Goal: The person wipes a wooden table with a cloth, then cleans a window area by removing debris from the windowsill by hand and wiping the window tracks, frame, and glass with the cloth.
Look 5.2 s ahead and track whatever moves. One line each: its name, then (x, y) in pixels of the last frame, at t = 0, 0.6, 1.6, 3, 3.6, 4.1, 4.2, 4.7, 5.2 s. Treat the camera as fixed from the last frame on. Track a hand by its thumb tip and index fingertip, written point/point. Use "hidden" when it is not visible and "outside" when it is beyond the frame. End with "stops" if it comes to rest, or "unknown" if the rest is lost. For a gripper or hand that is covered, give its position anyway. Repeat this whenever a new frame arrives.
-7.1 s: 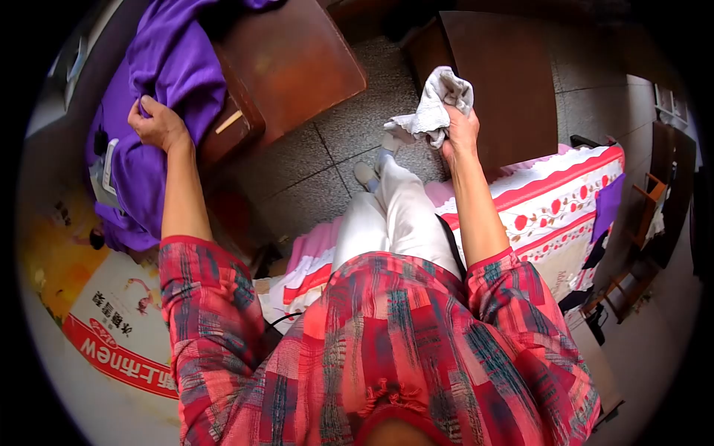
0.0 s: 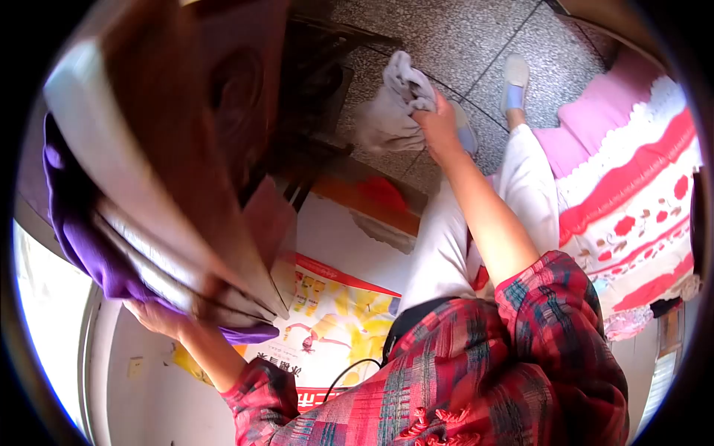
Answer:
white cleaning rag: (396, 103) (423, 177) (315, 290) (286, 338) (345, 301) (349, 268) (360, 269) (295, 260) (306, 193)
purple cloth cover: hidden (109, 217) (166, 245) (248, 321) stops
right hand: (407, 115)/(404, 88) (429, 183)/(432, 150) (318, 293)/(318, 268) (300, 340)/(289, 342) (347, 304)/(337, 296) (344, 271)/(340, 265) (352, 270)/(350, 265) (300, 258)/(301, 256) (316, 186)/(318, 187)

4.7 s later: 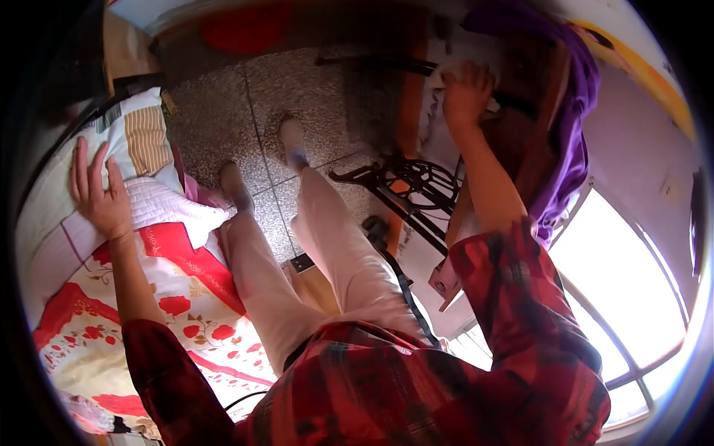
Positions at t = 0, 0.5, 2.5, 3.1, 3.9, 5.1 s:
white cleaning rag: (460, 84) (396, 64) (434, 61) (398, 42) (476, 308) (520, 285)
purple cloth cover: (571, 134) (571, 134) (571, 134) (571, 134) (571, 134) (534, 211)
left hand: (105, 156)/(104, 141) (104, 163)/(100, 149) (114, 152)/(102, 143) (100, 164)/(98, 150) (274, 233)/(267, 214) (579, 201)/(582, 203)
right hand: (451, 83)/(447, 72) (384, 77)/(381, 70) (427, 66)/(428, 63) (412, 49)/(410, 41) (484, 309)/(491, 290) (531, 284)/(531, 276)

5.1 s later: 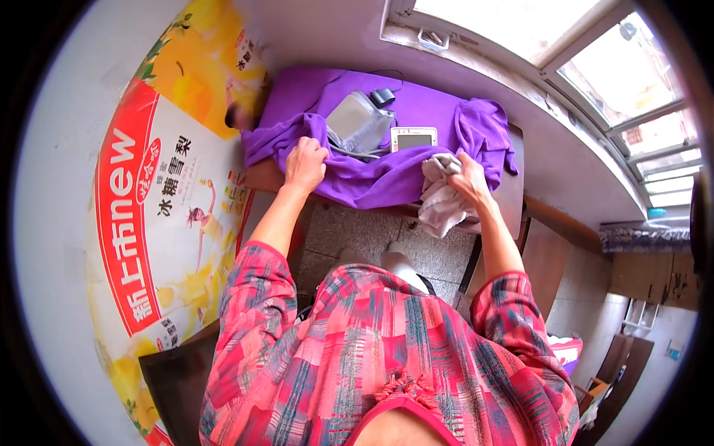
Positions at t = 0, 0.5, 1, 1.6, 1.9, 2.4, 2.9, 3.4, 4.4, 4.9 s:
white cleaning rag: (442, 194) (447, 248) (466, 179) (527, 184) (537, 233) (533, 236) (527, 244) (546, 229) (577, 121) (524, 57)
purple cloth cover: (385, 151) (376, 175) (392, 136) (416, 137) (427, 168) (436, 163) (442, 161) (437, 157) (436, 146) (436, 146)
left hand: (320, 165)/(326, 156) (329, 247)/(326, 239) (425, 234)/(429, 220) (459, 209)/(463, 186) (459, 243)/(465, 245) (492, 220)/(503, 209) (529, 205)/(535, 198) (540, 185)/(541, 184) (484, 146)/(480, 132) (482, 144)/(479, 132)
right hand: (453, 176)/(455, 165) (460, 247)/(463, 219) (487, 157)/(490, 134) (545, 187)/(544, 171) (552, 233)/(548, 225) (546, 240)/(543, 227) (537, 244)/(535, 227) (550, 224)/(543, 208) (586, 126)/(588, 107) (523, 59)/(519, 52)

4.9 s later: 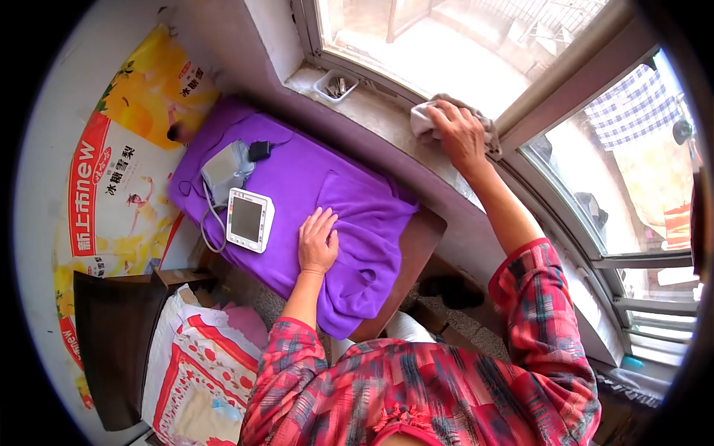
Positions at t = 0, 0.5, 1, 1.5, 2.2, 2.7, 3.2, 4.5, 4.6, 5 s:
white cleaning rag: (441, 120) (440, 122) (435, 125) (357, 90) (375, 97) (507, 202) (516, 215) (550, 213) (560, 225) (588, 262)
small clear plastic tub of metal items: (336, 86) (336, 86) (338, 85) (292, 122) (265, 141) (311, 85) (325, 81) stops
crumpled white paper scrap: hidden hidden hidden hidden hidden hidden hidden (522, 227) (510, 216) (456, 160)
left hand: (334, 231)/(336, 215) (334, 187)/(328, 175) (343, 98)/(317, 72) (305, 139)/(266, 111) (280, 158)/(240, 130) (325, 93)/(290, 75) (363, 149)/(353, 129) (510, 238)/(523, 233) (501, 224)/(514, 220) (457, 172)/(468, 160)
right hand: (440, 123)/(432, 111) (448, 136)/(439, 121) (445, 132)/(443, 127) (361, 87)/(355, 81) (384, 97)/(381, 96) (514, 216)/(523, 209) (515, 232)/(523, 227) (553, 228)/(563, 215) (561, 238)/(572, 227) (589, 273)/(598, 263)

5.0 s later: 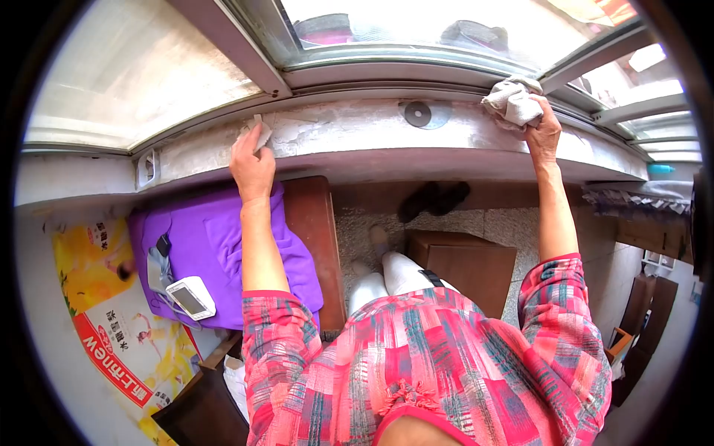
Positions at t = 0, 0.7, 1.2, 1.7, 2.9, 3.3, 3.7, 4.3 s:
white cleaning rag: (513, 101) (339, 74) (491, 89) (424, 199) (467, 177) (488, 185) (534, 185) (548, 195)
left hand: (258, 148)/(259, 126) (269, 250)/(265, 239) (272, 250)/(271, 241) (281, 128)/(274, 125) (300, 92)/(291, 95) (296, 103)/(295, 107) (399, 197)/(394, 195) (411, 187)/(404, 185)
right hand: (527, 114)/(527, 95) (344, 84)/(333, 80) (507, 99)/(497, 74) (453, 205)/(445, 180) (490, 186)/(486, 165) (509, 197)/(510, 175) (548, 194)/(552, 173) (555, 199)/(565, 188)

